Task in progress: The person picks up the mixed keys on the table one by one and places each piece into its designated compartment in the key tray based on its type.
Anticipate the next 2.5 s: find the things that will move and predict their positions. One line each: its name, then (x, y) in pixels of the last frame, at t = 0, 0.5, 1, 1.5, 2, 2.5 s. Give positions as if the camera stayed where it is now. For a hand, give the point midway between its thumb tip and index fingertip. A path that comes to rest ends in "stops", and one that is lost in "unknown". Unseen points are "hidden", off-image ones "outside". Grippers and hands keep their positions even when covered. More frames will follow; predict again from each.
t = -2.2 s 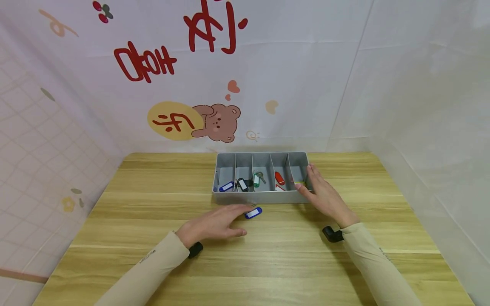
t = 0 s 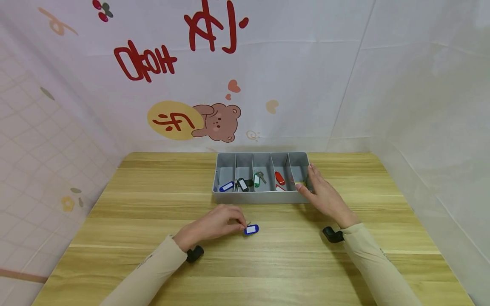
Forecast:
key with blue tag: (251, 229) (241, 229) (237, 215) (230, 196) (227, 180) (224, 178)
left hand: (245, 231) (242, 225) (237, 211) (229, 190) (225, 175) (223, 171)

